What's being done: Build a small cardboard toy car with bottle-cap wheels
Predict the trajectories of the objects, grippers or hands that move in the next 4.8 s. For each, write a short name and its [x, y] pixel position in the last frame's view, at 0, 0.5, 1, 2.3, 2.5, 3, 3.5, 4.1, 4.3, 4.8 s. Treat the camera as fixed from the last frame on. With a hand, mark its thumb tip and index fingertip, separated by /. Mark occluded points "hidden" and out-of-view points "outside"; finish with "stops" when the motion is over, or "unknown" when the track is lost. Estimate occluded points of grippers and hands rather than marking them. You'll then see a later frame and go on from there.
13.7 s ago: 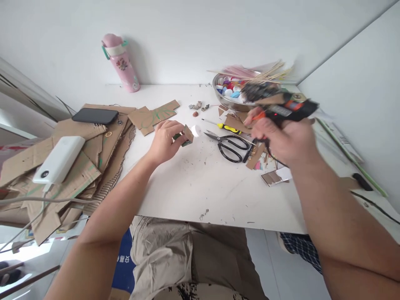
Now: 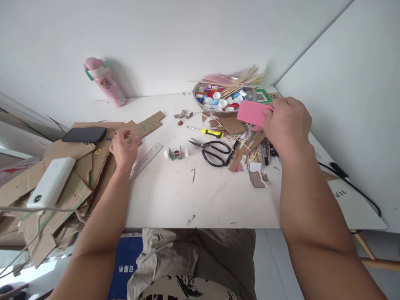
cardboard piece with one pink side: [254, 113] [260, 105] [232, 126] [225, 131] [225, 132] [226, 134] stops
stepped cardboard sheet with colorful printed side: [143, 127] [143, 127] [143, 127] [143, 127] [144, 125] [125, 81] [143, 101] [150, 105] [157, 107] [187, 113]
black scissors: [213, 152] [213, 152] [213, 152] [213, 152] [213, 152] [213, 152] [205, 152] [222, 150] [232, 151] [232, 151]
left hand: [134, 139]/[130, 133] [132, 137]/[128, 129] [132, 138]/[131, 131] [143, 127]/[139, 119] [146, 134]/[137, 121] [118, 98]/[112, 90] [138, 114]/[140, 115] [144, 117]/[143, 118] [151, 120]/[152, 119] [154, 127]/[145, 106]
right hand: [266, 115]/[260, 111] [270, 109]/[264, 105] [249, 122]/[242, 129] [224, 135]/[221, 134] [222, 135]/[219, 135] [215, 139]/[209, 135] [211, 152]/[203, 147] [210, 146]/[208, 135] [173, 146]/[181, 138] [197, 112]/[200, 109]

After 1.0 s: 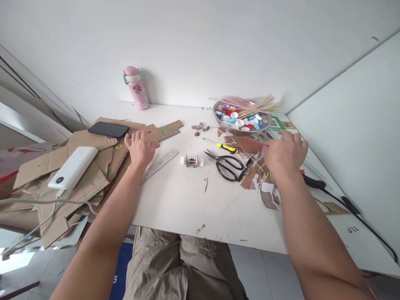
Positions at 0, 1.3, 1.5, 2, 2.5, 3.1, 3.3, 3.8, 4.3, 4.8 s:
stepped cardboard sheet with colorful printed side: [164, 132] [164, 132] [163, 129] [159, 89] [173, 109] [180, 113] [186, 116] [214, 126] [184, 90] [203, 112]
black scissors: [227, 166] [227, 166] [227, 166] [227, 166] [221, 164] [239, 164] [245, 170] stops
left hand: [151, 139]/[151, 132] [161, 131]/[159, 123] [162, 137]/[156, 124] [148, 101]/[143, 94] [163, 118]/[164, 120] [169, 122]/[167, 123] [177, 125]/[176, 125] [175, 132]/[171, 113] [184, 129]/[181, 134] [191, 135]/[189, 135]
right hand: [266, 143]/[256, 148] [239, 151]/[236, 150] [238, 151]/[233, 150] [230, 154]/[224, 149] [224, 165]/[216, 159] [225, 159]/[223, 149] [197, 152]/[201, 146] [222, 126]/[225, 124] [211, 127]/[210, 125] [200, 138]/[216, 144]

